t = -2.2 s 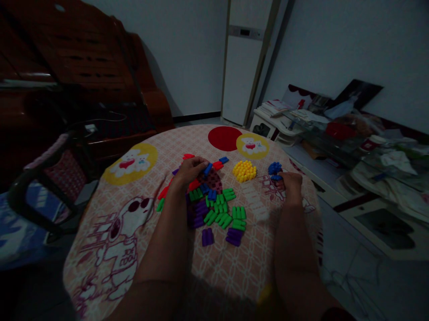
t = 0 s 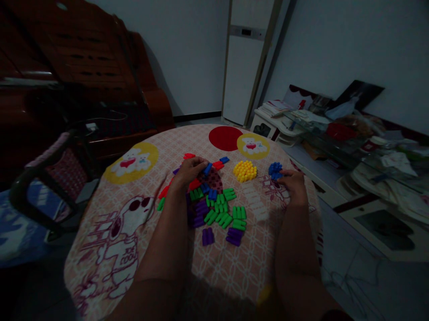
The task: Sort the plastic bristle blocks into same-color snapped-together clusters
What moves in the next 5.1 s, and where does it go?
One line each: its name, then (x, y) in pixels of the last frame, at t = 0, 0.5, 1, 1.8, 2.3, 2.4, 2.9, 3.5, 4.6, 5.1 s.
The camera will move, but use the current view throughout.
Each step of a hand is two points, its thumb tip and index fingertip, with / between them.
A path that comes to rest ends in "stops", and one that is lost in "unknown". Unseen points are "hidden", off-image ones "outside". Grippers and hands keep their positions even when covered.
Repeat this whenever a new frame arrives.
blue bristle block: (208, 169) (208, 169) (208, 168) (224, 176) (288, 164) (290, 168) (282, 170) hidden hidden hidden
blue bristle block: (212, 194) (212, 194) (212, 194) (212, 194) (212, 194) (212, 194) (212, 194) (212, 194) (213, 195) (250, 168)
left hand: (210, 164)/(207, 167) (210, 164)/(207, 167) (210, 164)/(207, 167) (227, 172)/(225, 169) (223, 167)/(223, 166) (223, 167)/(222, 166) (219, 166)/(219, 165) (191, 164)/(192, 162) (199, 164)/(198, 164) (198, 165)/(199, 165)
right hand: (277, 179)/(279, 173) (281, 177)/(281, 173) (283, 171)/(282, 167) (224, 171)/(227, 174) (289, 164)/(288, 165) (293, 168)/(292, 169) (287, 167)/(284, 169) (225, 178)/(225, 179) (213, 202)/(211, 195) (245, 170)/(248, 166)

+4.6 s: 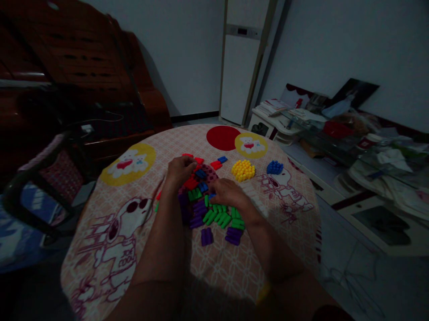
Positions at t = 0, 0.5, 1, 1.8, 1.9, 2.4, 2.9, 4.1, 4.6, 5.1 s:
blue bristle block: (212, 195) (248, 167) hidden hidden hidden hidden hidden hidden hidden hidden
blue bristle block: (201, 175) (201, 175) (201, 175) (203, 174) (202, 173) (223, 171) (271, 160) hidden hidden hidden
blue bristle block: (223, 160) (223, 160) (223, 160) (223, 160) (223, 160) (223, 160) (223, 160) (223, 159) (230, 158) (243, 172)
left hand: (197, 165)/(196, 165) (196, 165)/(197, 165) (196, 165)/(196, 166) (200, 178)/(205, 173) (201, 176)/(204, 171) (224, 170)/(225, 170) (225, 163)/(223, 163) (222, 164)/(223, 156) (231, 163)/(233, 160) (244, 176)/(246, 172)
right hand: (211, 202)/(210, 195) (243, 169)/(246, 165) unknown

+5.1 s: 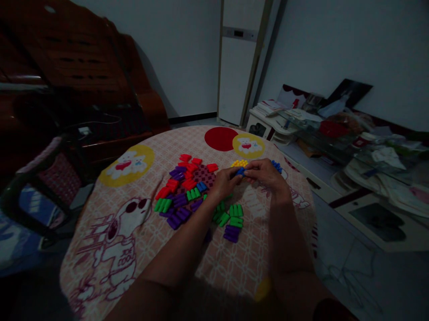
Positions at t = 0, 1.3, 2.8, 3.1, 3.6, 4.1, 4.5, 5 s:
blue bristle block: (241, 171) (266, 169) hidden hidden hidden hidden hidden hidden
green bristle block: (163, 205) (163, 205) (163, 205) (163, 205) (163, 205) (163, 205) (163, 205) (180, 212)
left hand: (241, 176)/(244, 172) (205, 186)/(205, 183) (213, 167)/(211, 167) (205, 167)/(203, 166) (136, 161)/(135, 159) (154, 159)/(154, 156) (164, 175)/(164, 172) (181, 196)/(180, 191)
right hand: (246, 172)/(246, 172) (265, 163)/(264, 164) (280, 176)/(281, 172) (286, 172)/(285, 165) (230, 170)/(228, 167) (239, 196)/(238, 191) (252, 205)/(247, 203) (251, 205)/(245, 203)

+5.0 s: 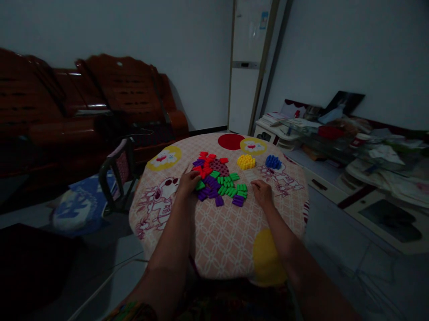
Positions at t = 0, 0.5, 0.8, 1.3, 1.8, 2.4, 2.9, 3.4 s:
green bristle block: (200, 185) (202, 185) (198, 178) (204, 169) (248, 178) (283, 170) stops
green bristle block: (215, 174) (215, 174) (215, 174) (215, 174) (215, 174) (215, 174) (218, 171) (245, 169)
left hand: (200, 176)/(200, 174) (208, 186)/(207, 178) (202, 177)/(202, 176) (207, 172)/(208, 168) (244, 184)/(248, 181) (218, 166)/(221, 164) (217, 176)/(218, 174) (244, 166)/(245, 165)
right hand: (253, 185)/(249, 184) (253, 186)/(248, 184) (253, 186)/(248, 185) (254, 185)/(249, 182) (250, 183)/(247, 180) (286, 174)/(287, 175) (282, 174)/(284, 175) (292, 173)/(288, 175)

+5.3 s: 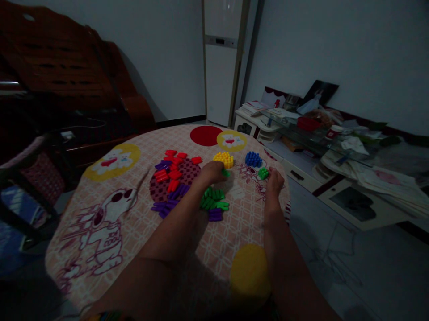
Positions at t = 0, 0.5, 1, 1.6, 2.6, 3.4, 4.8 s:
green bristle block: (226, 173) (260, 172) hidden hidden hidden hidden hidden
green bristle block: hidden (207, 192) (208, 191) (209, 191) (258, 176) (259, 175) hidden
left hand: (224, 179)/(224, 173) (260, 179)/(258, 172) (243, 180)/(245, 171) (207, 195)/(213, 188) (256, 172)/(254, 176) (256, 183)/(254, 175) (227, 195)/(225, 188)

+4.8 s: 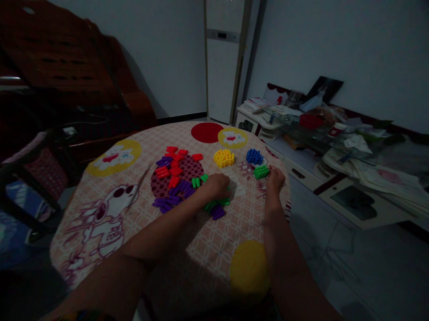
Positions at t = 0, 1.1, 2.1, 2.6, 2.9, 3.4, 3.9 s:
green bristle block: (225, 189) (257, 163) hidden hidden hidden hidden hidden
green bristle block: (210, 205) (210, 205) (210, 205) (214, 197) (237, 179) (268, 175) hidden
left hand: (227, 192)/(226, 185) (253, 163)/(256, 159) (219, 184)/(222, 185) (210, 203)/(217, 196) (233, 182)/(234, 179) (264, 178)/(264, 176) (269, 179)/(268, 174)

